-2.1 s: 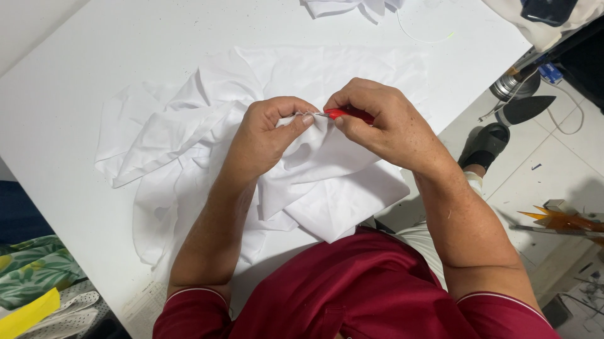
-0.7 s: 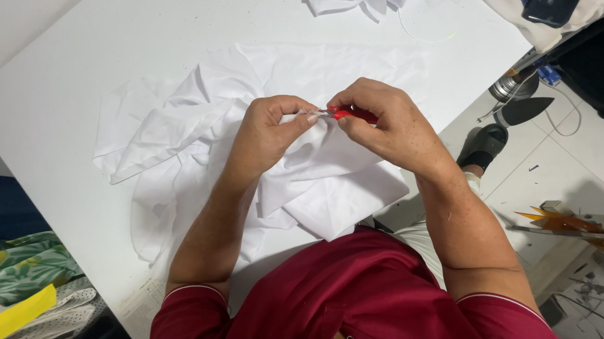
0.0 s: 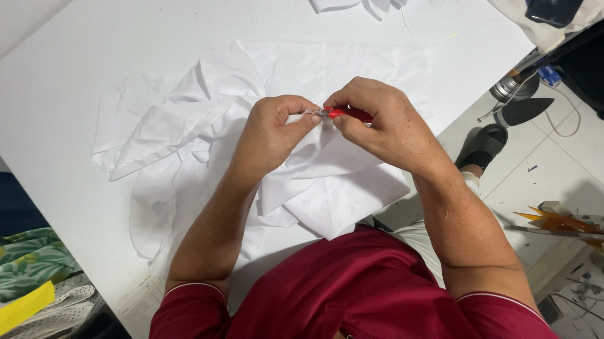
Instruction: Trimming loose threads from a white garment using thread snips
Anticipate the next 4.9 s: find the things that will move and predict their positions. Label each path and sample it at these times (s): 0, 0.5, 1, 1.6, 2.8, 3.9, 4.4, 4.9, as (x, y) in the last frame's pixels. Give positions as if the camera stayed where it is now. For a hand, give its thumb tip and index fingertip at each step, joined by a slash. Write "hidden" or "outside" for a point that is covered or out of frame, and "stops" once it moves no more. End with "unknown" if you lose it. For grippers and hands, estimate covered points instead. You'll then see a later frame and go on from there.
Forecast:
left hand: (314, 116)/(324, 116) (316, 113)/(322, 112) (317, 114)/(321, 109) (320, 118)/(324, 111) (322, 120)/(323, 113) stops
right hand: (338, 116)/(327, 110) (345, 112)/(336, 103) (347, 119)/(339, 103) (341, 119)/(332, 105) (343, 119)/(336, 109) (335, 121)/(329, 111) (335, 121)/(328, 113) (338, 117)/(332, 107)

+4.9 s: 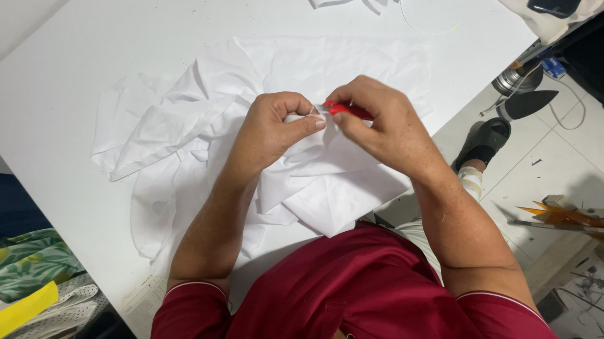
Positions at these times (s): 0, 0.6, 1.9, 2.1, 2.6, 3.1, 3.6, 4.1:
red thread snips: (345, 110) (353, 85) (372, 107) (367, 101) (353, 103) (346, 106) stops
right hand: (335, 114)/(329, 104) (339, 89)/(338, 94) (356, 110)/(345, 95) (368, 105)/(348, 84) (346, 113)/(335, 93) (338, 112)/(331, 99) stops

